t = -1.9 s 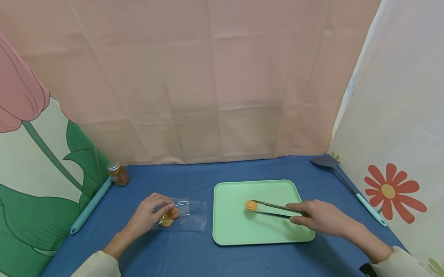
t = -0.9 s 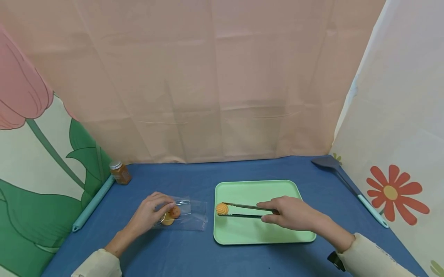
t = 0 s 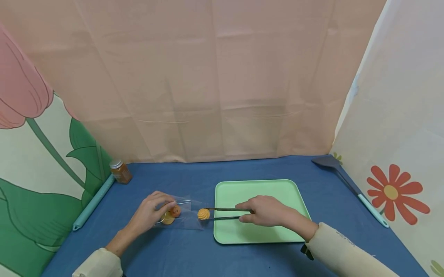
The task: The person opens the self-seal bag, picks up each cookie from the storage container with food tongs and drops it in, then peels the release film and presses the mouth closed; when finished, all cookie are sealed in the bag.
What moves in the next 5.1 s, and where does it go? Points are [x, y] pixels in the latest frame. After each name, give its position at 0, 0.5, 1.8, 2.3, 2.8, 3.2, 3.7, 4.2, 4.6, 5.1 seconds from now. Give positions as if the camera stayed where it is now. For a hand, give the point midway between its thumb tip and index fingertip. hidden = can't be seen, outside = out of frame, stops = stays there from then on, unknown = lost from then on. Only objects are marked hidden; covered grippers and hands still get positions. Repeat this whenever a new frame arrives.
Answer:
dark metal food tongs: [234, 214] [223, 213] [196, 210] [192, 209] [190, 209] [190, 208] [194, 209] [212, 212] [244, 209] [292, 202]
golden swirl cookie: [203, 214] [191, 214] [170, 211] [169, 211] hidden hidden hidden hidden hidden hidden
right hand: [235, 215] [222, 215] [195, 211] [192, 210] [190, 210] [188, 209] [193, 210] [214, 214] [245, 211] [294, 207]

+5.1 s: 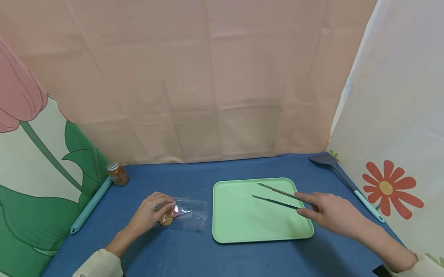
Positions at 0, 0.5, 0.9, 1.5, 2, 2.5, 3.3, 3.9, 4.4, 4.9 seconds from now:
dark metal food tongs: [289, 200] [324, 197] [333, 200] [330, 200] [329, 201] [326, 206] [329, 213] stops
right hand: [292, 205] [324, 200] [333, 203] [332, 205] [332, 212] [327, 218] [242, 197] [206, 205] [200, 204] [201, 206]

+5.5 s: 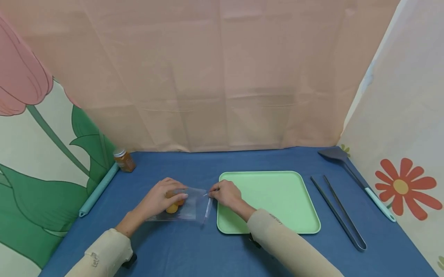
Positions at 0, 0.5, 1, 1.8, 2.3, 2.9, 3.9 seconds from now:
left hand: [185, 193] [200, 192] [200, 194] [195, 194] stops

